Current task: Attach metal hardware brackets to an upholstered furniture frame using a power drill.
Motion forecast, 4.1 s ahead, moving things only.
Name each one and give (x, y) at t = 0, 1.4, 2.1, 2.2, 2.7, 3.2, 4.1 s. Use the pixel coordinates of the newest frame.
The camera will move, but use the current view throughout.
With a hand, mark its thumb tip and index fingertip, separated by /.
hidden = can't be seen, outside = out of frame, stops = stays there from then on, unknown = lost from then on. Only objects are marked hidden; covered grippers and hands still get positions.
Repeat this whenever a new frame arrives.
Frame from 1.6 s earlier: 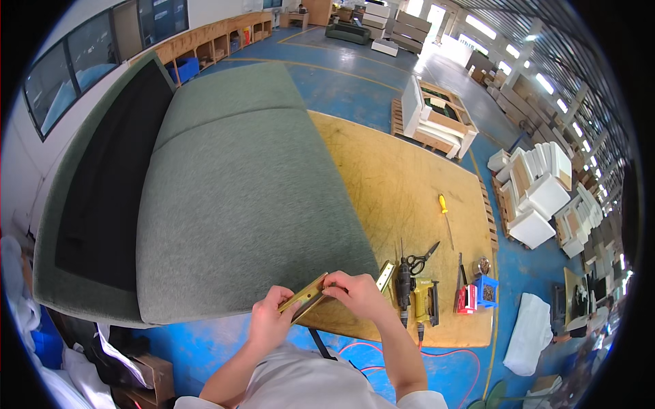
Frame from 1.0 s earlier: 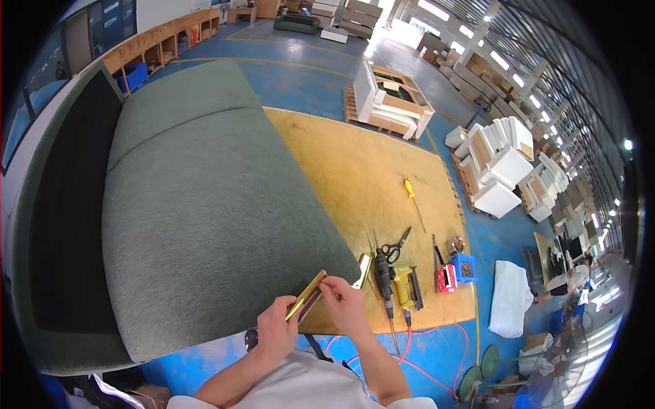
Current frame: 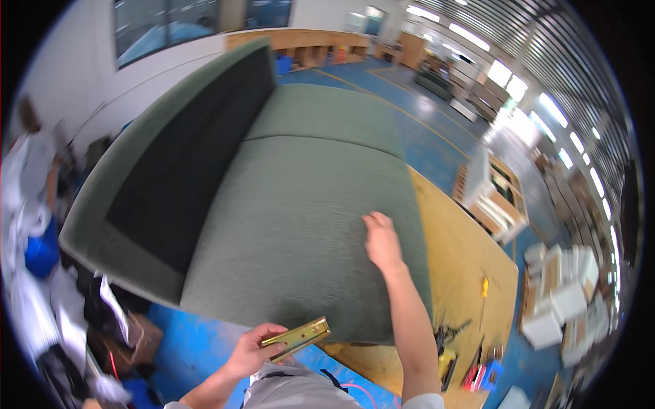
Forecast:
brass metal bracket: (298, 338) (395, 372) (340, 376) (336, 368) (347, 342) (348, 342) (174, 345)
left hand: (282, 346)/(286, 333) (373, 372)/(388, 360) (328, 374)/(332, 362) (322, 363)/(322, 354) (349, 344)/(352, 342) (355, 342)/(356, 340) (160, 350)/(155, 348)
right hand: (373, 232)/(367, 217) (377, 372)/(376, 368) (355, 381)/(359, 375) (349, 374)/(353, 369) (341, 343)/(347, 341) (340, 342)/(345, 340) (187, 338)/(190, 332)

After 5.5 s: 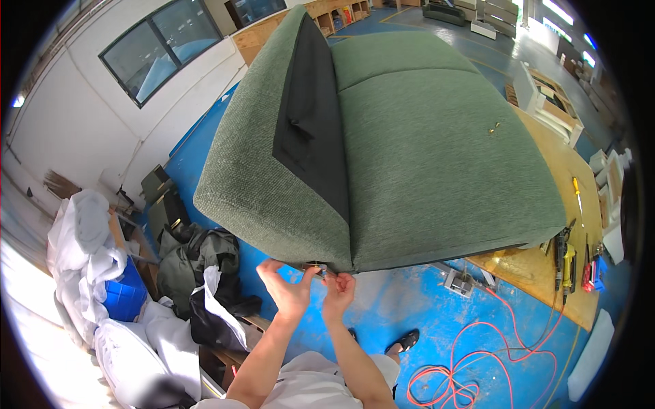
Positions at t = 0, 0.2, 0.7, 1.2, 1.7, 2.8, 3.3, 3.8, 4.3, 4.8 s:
black power drill: (560, 252) (560, 252) (560, 252) (560, 252) (560, 252) (524, 323) (346, 339) (342, 338) (335, 334) (339, 343)
left hand: (315, 266)/(286, 254) (321, 268)/(285, 247) (322, 265)/(284, 249) (321, 265)/(280, 250) (286, 257)/(254, 246) (314, 264)/(269, 249) (319, 263)/(275, 248) (321, 263)/(277, 247) (323, 264)/(279, 247) (321, 264)/(284, 239)
right hand: (330, 276)/(338, 274) (331, 275)/(338, 275) (331, 274)/(341, 275) (330, 276)/(339, 276) (469, 288)/(471, 283) (524, 325)/(516, 320) (337, 354)/(353, 327) (333, 350)/(351, 322) (330, 339)/(342, 317) (328, 357)/(348, 328)

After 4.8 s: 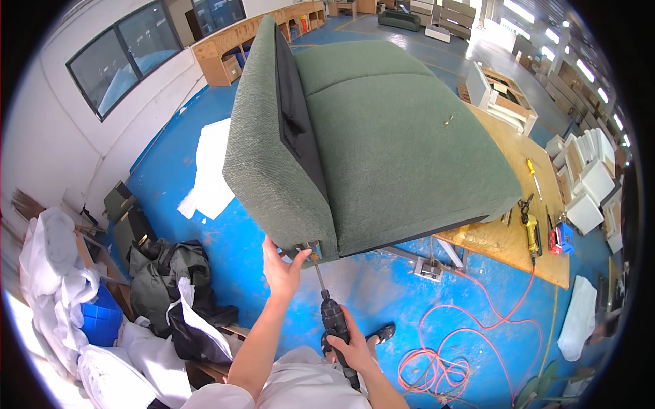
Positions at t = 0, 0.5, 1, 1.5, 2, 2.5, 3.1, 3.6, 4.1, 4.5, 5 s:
brass metal bracket: (507, 217) (507, 217) (507, 217) (507, 217) (507, 217) (507, 217) (507, 217) (498, 211) (530, 227) (520, 234) (493, 251)
black power drill: (335, 324) (329, 315) (325, 316) (353, 336) (456, 321) (519, 261) (520, 222) (523, 230) stops
left hand: (307, 250)/(270, 231) (307, 253)/(274, 231) (308, 253)/(276, 233) (294, 263)/(276, 245) (333, 177)/(336, 153) (374, 172)/(364, 168) (435, 123)/(433, 120) (475, 145)/(473, 142) (523, 227)/(522, 220) (511, 237)/(510, 232) (476, 257)/(471, 254)
right hand: (328, 338)/(340, 309) (325, 329)/(338, 298) (331, 323)/(333, 301) (351, 349)/(360, 315) (450, 332)/(453, 317) (513, 266)/(519, 256) (514, 230)/(520, 223) (493, 222)/(499, 218) (528, 239)/(525, 236) (519, 245)/(516, 241) (500, 254)/(497, 249)

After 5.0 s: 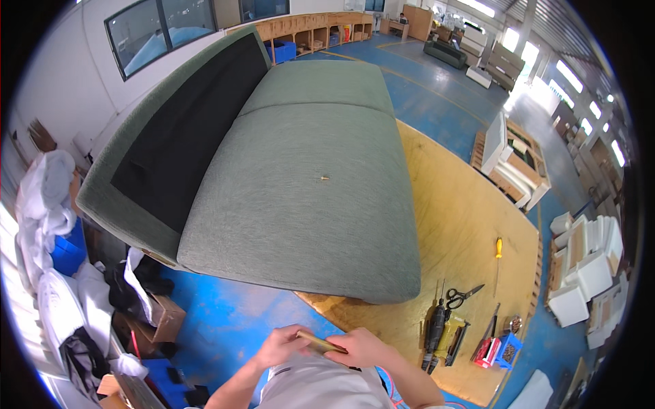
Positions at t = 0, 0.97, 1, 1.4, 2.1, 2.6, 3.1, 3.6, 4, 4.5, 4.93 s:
brass metal bracket: (320, 344) (311, 320) (315, 321) (355, 350) (351, 357) (345, 349) (343, 342) (349, 341) (347, 345) (347, 349) (340, 349)
small brass screw: (324, 178) (343, 321) (348, 323) hidden hidden hidden hidden hidden hidden hidden hidden
left hand: (306, 337)/(305, 331) (293, 328)/(294, 324) (297, 330)/(298, 326) (334, 355)/(334, 350) (333, 364)/(327, 347) (327, 343)/(321, 337) (323, 333)/(317, 330) (326, 339)/(325, 336) (336, 348)/(335, 344) (334, 351)/(331, 348) (328, 344)/(319, 336)
right hand: (330, 351)/(334, 344) (345, 322)/(346, 318) (348, 325)/(348, 320) (379, 344)/(380, 338) (370, 353)/(369, 347) (365, 355)/(367, 351) (358, 349)/(360, 346) (365, 343)/(365, 340) (363, 349)/(363, 346) stops

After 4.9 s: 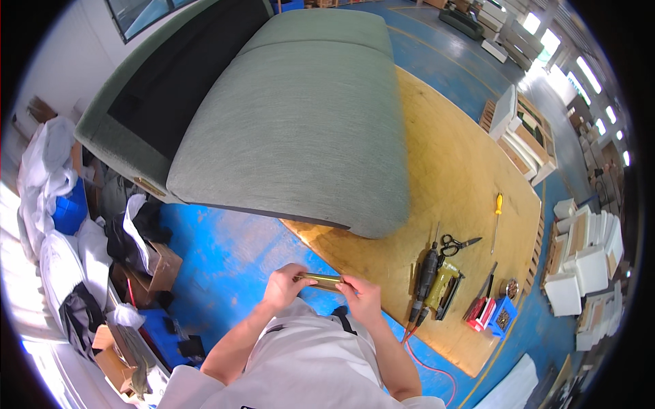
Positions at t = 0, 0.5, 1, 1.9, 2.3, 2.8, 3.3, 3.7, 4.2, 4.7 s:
brass metal bracket: (321, 281) (321, 233) (324, 226) (312, 225) (322, 220) stops
black power drill: (427, 276) (427, 276) (427, 276) (427, 276) (427, 276) (420, 272) (322, 295) (313, 284) (312, 283) (310, 278)
left hand: (310, 276)/(301, 266) (334, 242)/(326, 235) (338, 236)/(330, 228) (322, 231)/(319, 230) (325, 222)/(315, 225) (322, 224)/(309, 228) (327, 225)/(316, 224) (324, 224)/(314, 226) stops
right hand: (340, 284)/(342, 278) (335, 236)/(335, 232) (336, 227)/(336, 225) (324, 229)/(330, 231) (407, 279)/(415, 272) (407, 280)/(424, 273) (310, 305)/(333, 284) (299, 290)/(325, 272) (299, 289)/(325, 271) (301, 282)/(320, 264)

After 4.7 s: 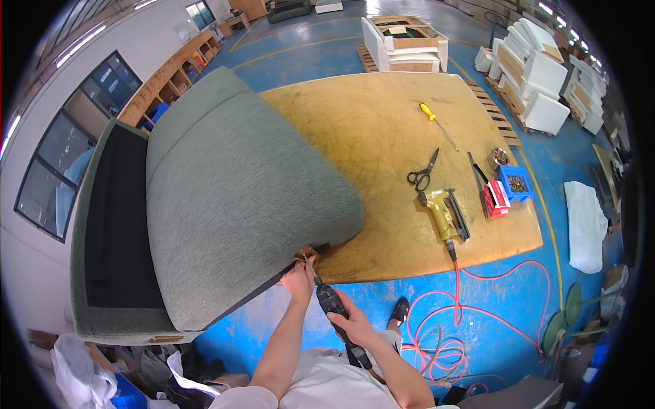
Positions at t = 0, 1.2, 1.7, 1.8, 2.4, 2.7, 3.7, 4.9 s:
black power drill: (334, 308) (347, 304) (344, 304) (340, 304) (411, 316) (477, 298) (514, 255) (501, 253)
left hand: (312, 258)/(305, 269) (315, 263)/(314, 264) (311, 268)/(312, 268) (309, 268)/(311, 268) (371, 278)/(373, 281) (473, 210)/(469, 209) (488, 166)/(489, 165) (456, 156)/(460, 158)
right hand: (330, 316)/(333, 290) (345, 313)/(344, 291) (343, 311)/(341, 292) (337, 312)/(338, 291) (403, 328)/(405, 302) (468, 311)/(470, 290) (509, 271)/(504, 256) (500, 268)/(491, 243)

